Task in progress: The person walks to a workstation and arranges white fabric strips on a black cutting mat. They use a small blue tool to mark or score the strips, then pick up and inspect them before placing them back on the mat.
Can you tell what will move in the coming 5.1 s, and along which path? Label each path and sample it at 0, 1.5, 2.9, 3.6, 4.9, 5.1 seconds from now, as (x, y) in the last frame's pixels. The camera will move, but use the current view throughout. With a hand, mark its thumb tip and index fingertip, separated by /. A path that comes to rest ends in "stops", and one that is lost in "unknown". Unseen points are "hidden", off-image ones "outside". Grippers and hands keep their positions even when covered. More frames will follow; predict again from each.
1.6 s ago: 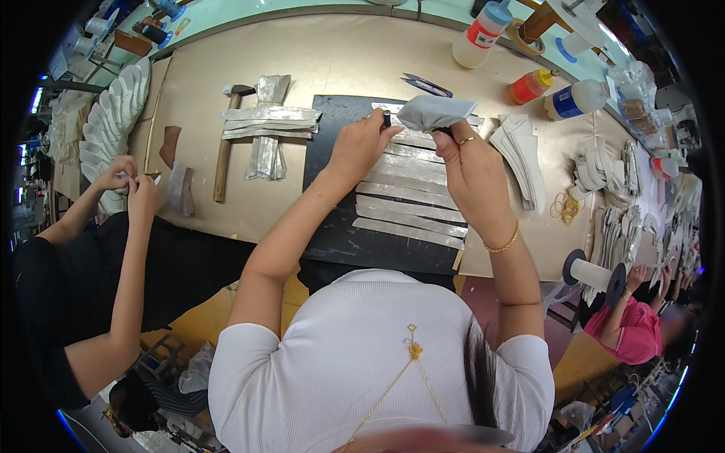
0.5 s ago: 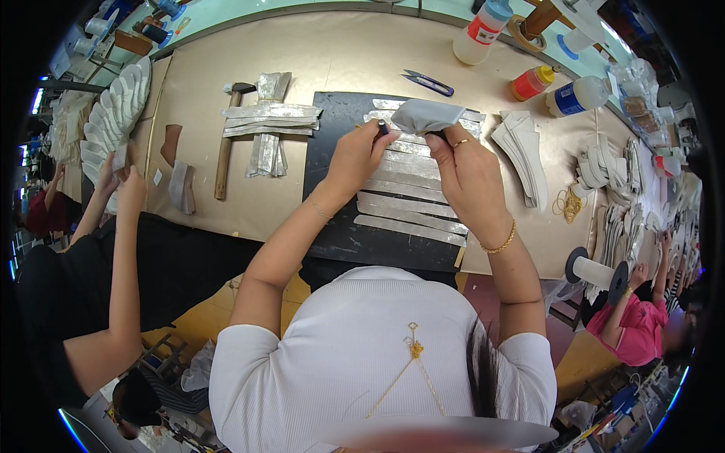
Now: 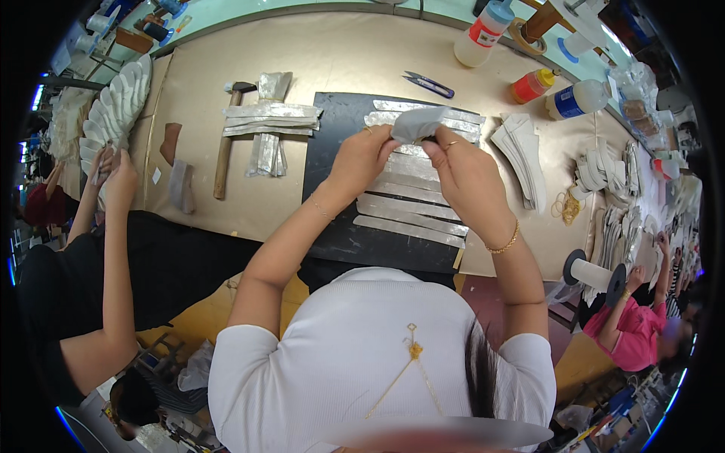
gray pattern template piece: (417, 123) (451, 145) (438, 136) (423, 150) (445, 147) (442, 148)
small blue marking tool: hidden (390, 146) (377, 148) hidden (377, 165) (378, 166)
left hand: (399, 143)/(388, 135) (396, 156)/(386, 149) (388, 159)/(379, 152) (405, 170)/(397, 160) (390, 173)/(381, 165) (391, 175)/(383, 167)
right hand: (425, 144)/(430, 131) (423, 157)/(425, 135) (437, 158)/(439, 150) (432, 171)/(437, 164) (444, 170)/(448, 163) (442, 170)/(446, 163)

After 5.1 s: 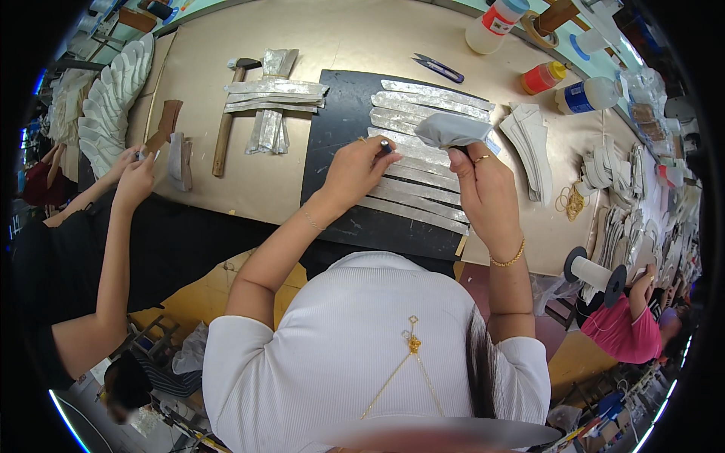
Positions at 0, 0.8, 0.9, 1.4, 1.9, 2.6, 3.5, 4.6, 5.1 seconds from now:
gray pattern template piece: (452, 130) (450, 130) (453, 133) (450, 136) (440, 178) (468, 143) (467, 159) (449, 162) (447, 163)
small blue marking tool: (384, 147) (372, 131) (372, 136) (378, 152) (374, 154) (368, 158) (382, 177) (367, 178) (377, 185)
left hand: (397, 157)/(389, 149) (393, 144)/(377, 143) (392, 148)/(377, 147) (391, 162)/(382, 157) (396, 173)/(386, 165) (387, 168)/(377, 168) (393, 183)/(384, 176) (385, 186)/(376, 181) (390, 193)/(382, 186)
right hand: (451, 153)/(455, 146) (445, 155)/(450, 148) (447, 155)/(453, 151) (445, 159)/(453, 160) (424, 182)/(423, 149) (457, 165)/(458, 164) (450, 182)/(449, 160) (446, 183)/(446, 173) (446, 184)/(444, 164)

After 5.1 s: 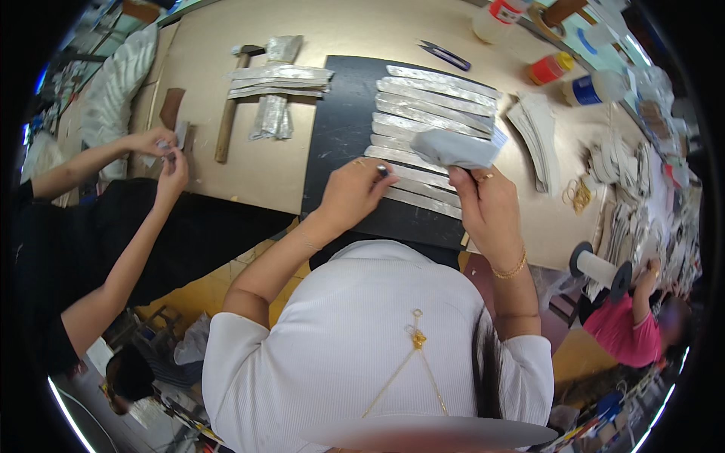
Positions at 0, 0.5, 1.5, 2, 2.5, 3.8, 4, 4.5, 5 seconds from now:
gray pattern template piece: (454, 148) (437, 174) (479, 155) (474, 157) (479, 202) (527, 197) (532, 197) (532, 197) hidden
small blue marking tool: (382, 171) (402, 178) (361, 173) (367, 183) (386, 191) (292, 144) (309, 144) stops
silvery white fabric strip: (443, 78) (443, 78) (443, 78) (443, 78) (443, 78) (443, 78) (443, 78) (438, 81) (431, 87)
left hand: (395, 179)/(387, 173) (404, 188)/(400, 174) (383, 183)/(375, 171) (385, 190)/(379, 182) (391, 197)/(389, 188) (300, 154)/(288, 166) (304, 151)/(292, 156) (389, 212)/(396, 147) (395, 208)/(397, 152)
right hand: (453, 170)/(451, 150) (447, 192)/(437, 157) (472, 175)/(470, 175) (466, 176)/(466, 174) (458, 208)/(453, 171) (514, 185)/(523, 167) (459, 135)/(458, 115) (433, 87)/(439, 79) (434, 89)/(443, 81)

